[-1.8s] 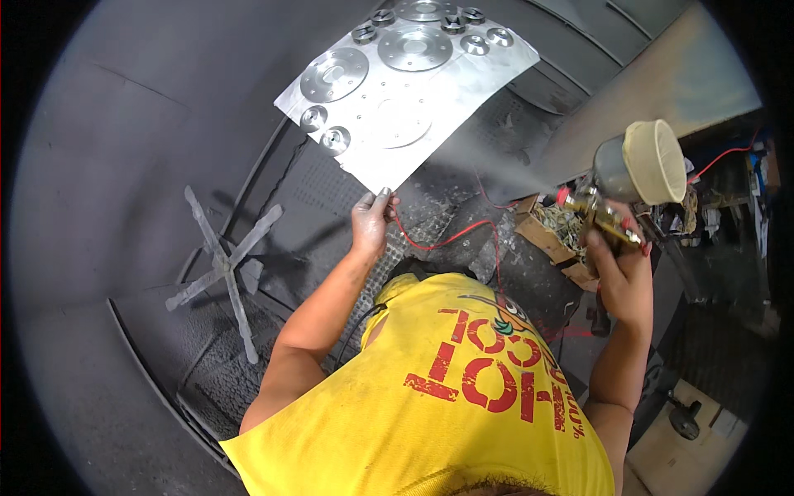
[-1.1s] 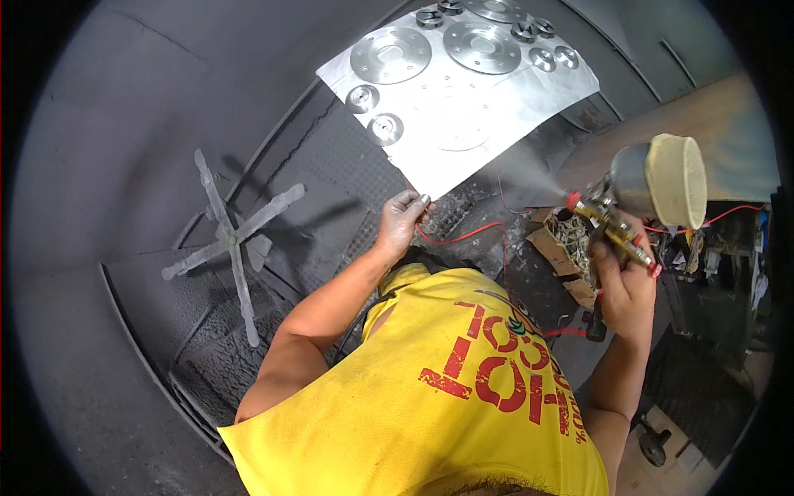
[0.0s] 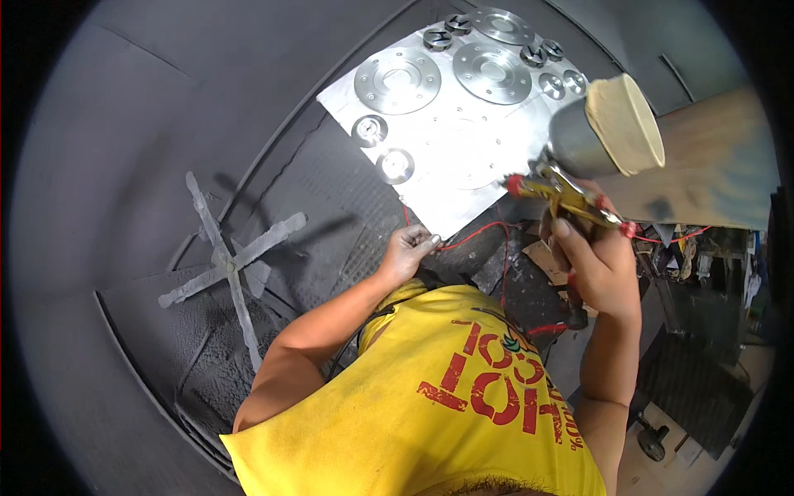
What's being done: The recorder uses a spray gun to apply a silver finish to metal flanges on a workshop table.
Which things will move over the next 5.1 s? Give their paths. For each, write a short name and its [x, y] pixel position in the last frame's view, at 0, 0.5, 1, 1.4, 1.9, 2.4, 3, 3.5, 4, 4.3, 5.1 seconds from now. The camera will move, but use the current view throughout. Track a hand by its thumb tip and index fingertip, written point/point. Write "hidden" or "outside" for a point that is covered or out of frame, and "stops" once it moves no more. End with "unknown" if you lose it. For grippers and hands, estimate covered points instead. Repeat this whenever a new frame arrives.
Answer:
spray gun with paint cup: [568, 188] [662, 130] [641, 118] [660, 192] [682, 241] [618, 311] [600, 323] [651, 265] [632, 256] [655, 193] [683, 189]
silver board with metal flanges and caps: [457, 108] [457, 101] [456, 99] [456, 99] [462, 101] [465, 107] [466, 112] [474, 118] [480, 115] stops
left hand: [436, 236]/[439, 241] [434, 237]/[438, 238] [432, 237]/[435, 238] [428, 235]/[432, 236] [412, 229]/[415, 230] [374, 211]/[375, 213] [340, 188]/[341, 193] [340, 199]/[351, 202] [417, 294]/[418, 290] [402, 281]/[403, 274] [439, 272]/[440, 265]
right hand: [558, 217]/[555, 188] [639, 142]/[640, 141] [622, 137]/[620, 133] [645, 210]/[643, 206] [663, 245]/[661, 242] [603, 313]/[604, 307] [587, 328]/[588, 321] [632, 286]/[638, 268] [621, 279]/[628, 253] [634, 217]/[632, 208] [667, 202]/[666, 206]

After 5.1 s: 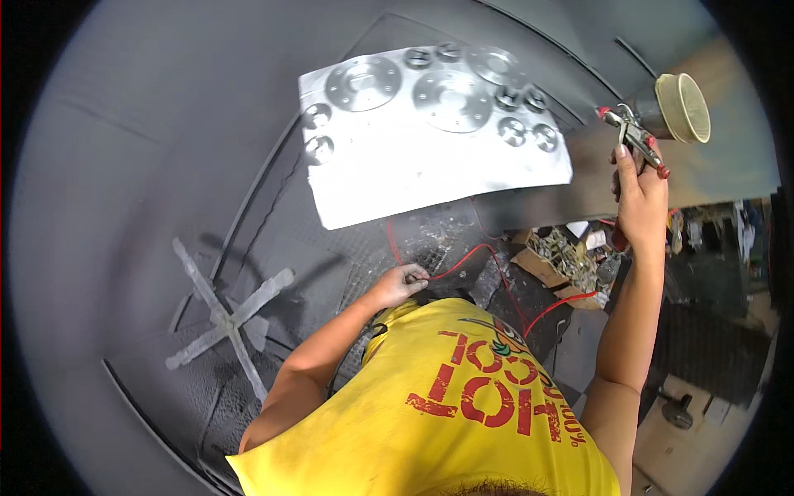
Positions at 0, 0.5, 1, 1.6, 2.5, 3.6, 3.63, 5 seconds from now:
spray gun with paint cup: [634, 130] [640, 236] [656, 242] [635, 263] [651, 244] [656, 195] [657, 194] [637, 191]
silver board with metal flanges and caps: [432, 124] [432, 124] [432, 124] [434, 117] [438, 116] [448, 110] [450, 110] [454, 106]
left hand: [425, 286]/[425, 279] [487, 258]/[488, 260] [549, 190]/[543, 189] [542, 169]/[538, 169] [501, 217]/[497, 214] [441, 211]/[439, 212] [439, 211]/[437, 212] [415, 227]/[423, 241]
right hand: [622, 147]/[623, 153] [638, 257]/[632, 239] [647, 257]/[645, 245] [628, 276]/[624, 264] [653, 260]/[644, 243] [654, 212]/[648, 201] [655, 207]/[651, 197] [640, 207]/[631, 194]

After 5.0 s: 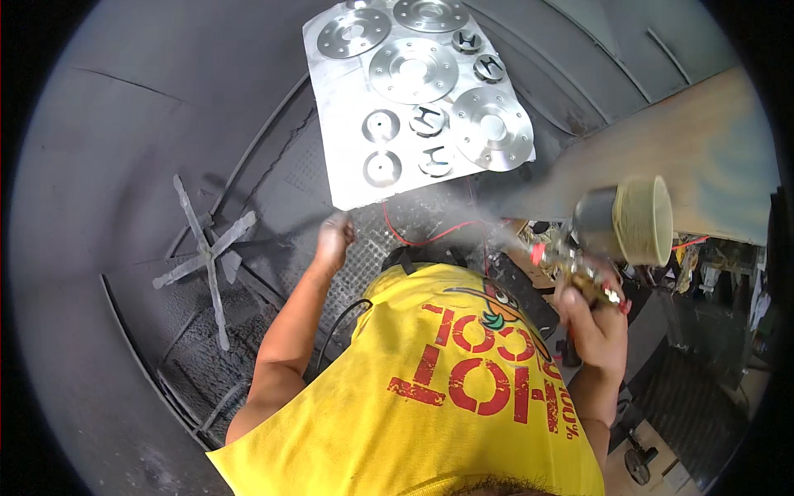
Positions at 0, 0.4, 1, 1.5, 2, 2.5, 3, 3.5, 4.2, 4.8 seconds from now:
spray gun with paint cup: [582, 264] [637, 135] [617, 99] [599, 130] [578, 2] outside [587, 28] [586, 277] [596, 305] [596, 275]
left hand: [346, 212]/[351, 227] [385, 273]/[389, 267] [389, 265]/[390, 259] [385, 262]/[387, 258] [373, 259]/[374, 256] [371, 240]/[372, 229] [416, 242]/[420, 238] [521, 200]/[521, 197] [530, 147]/[531, 147] [517, 182]/[519, 187]
right hand: [572, 291]/[574, 263] [617, 159]/[621, 140] [601, 126]/[604, 118] [588, 160]/[585, 150] [564, 15]/[570, 16] outside/[425, 18] [571, 41]/[570, 53] [571, 286]/[569, 278] [582, 311]/[582, 300] [587, 288]/[587, 272]

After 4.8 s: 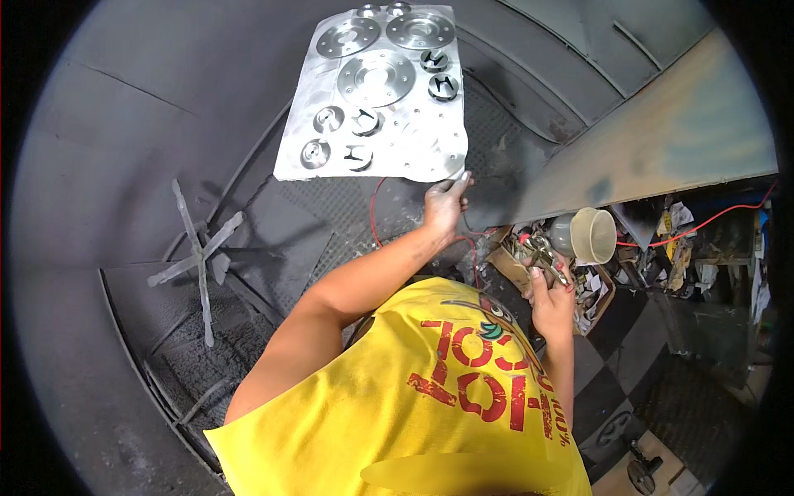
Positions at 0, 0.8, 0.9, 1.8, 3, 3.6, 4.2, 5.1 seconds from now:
spray gun with paint cup: [547, 254] [591, 214] [605, 196] [613, 179] [592, 139] [598, 55] [491, 53] [406, 90]
left hand: [467, 175]/[471, 181] [389, 215]/[393, 218] [384, 216]/[388, 221] [400, 274]/[401, 269] [337, 285]/[341, 284] [339, 277]/[339, 277] [347, 277]/[346, 281] [357, 272]/[356, 274]
right hand: [537, 268]/[538, 253] [576, 233]/[577, 209] [588, 218]/[590, 194] [598, 202]/[600, 186] [579, 157]/[583, 150] [581, 61]/[584, 70] [482, 83]/[483, 80] [400, 120]/[401, 101]

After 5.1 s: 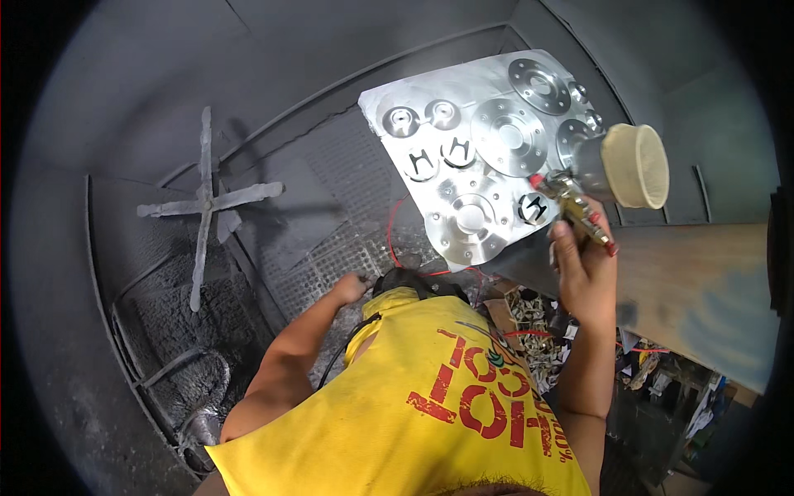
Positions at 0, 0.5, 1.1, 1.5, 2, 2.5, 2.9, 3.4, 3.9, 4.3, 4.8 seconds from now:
spray gun with paint cup: [574, 201] [596, 198] [583, 344] [577, 360] [571, 366] [571, 364] [573, 360] [600, 366] [623, 384] [633, 364] [617, 379]
left hand: [372, 283]/[369, 284] [439, 288]/[439, 286] [505, 259]/[508, 259] [549, 221]/[546, 215] [544, 206]/[545, 204] [525, 217]/[528, 218] [493, 220]/[496, 225] [453, 211]/[455, 212] [427, 200]/[428, 205] [396, 238]/[397, 247] [380, 325]/[375, 323]
right hand: [557, 226]/[560, 203] [583, 222]/[583, 206] [571, 348]/[567, 343] [566, 365]/[565, 358] [558, 372]/[561, 363] [556, 370]/[560, 360] [560, 365]/[562, 355] [588, 375]/[592, 361] [612, 397]/[617, 381] [621, 375]/[627, 362] [609, 390]/[611, 374]

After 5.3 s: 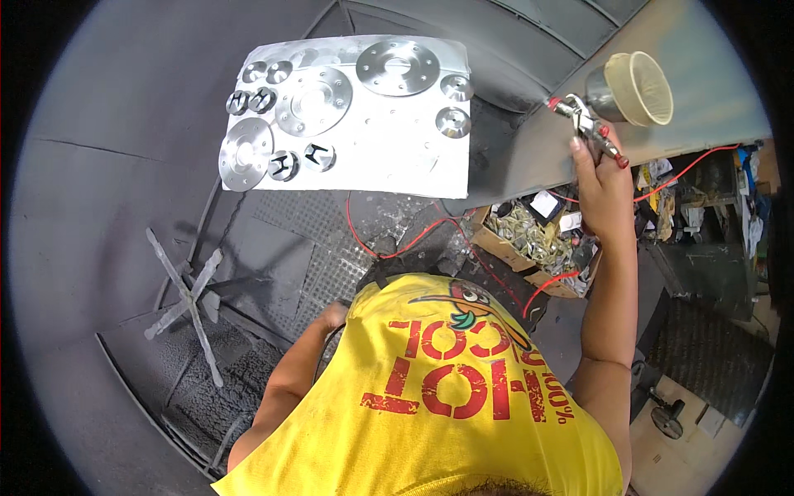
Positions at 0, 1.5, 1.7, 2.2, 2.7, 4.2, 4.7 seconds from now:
spray gun with paint cup: [589, 123] [412, 26] [372, 23] [298, 29] [287, 135] [529, 349] [489, 386]
left hand: [357, 313]/[352, 313] [337, 307]/[338, 304] [335, 307]/[336, 304] [330, 312]/[333, 307] [322, 307]/[326, 306] [360, 278]/[354, 277] [469, 205]/[468, 205]
right hand: [577, 148]/[581, 131] [402, 56]/[411, 48] [368, 52]/[378, 43] [296, 55]/[311, 45] [288, 171]/[288, 147] [510, 352]/[514, 342] [474, 383]/[478, 379]

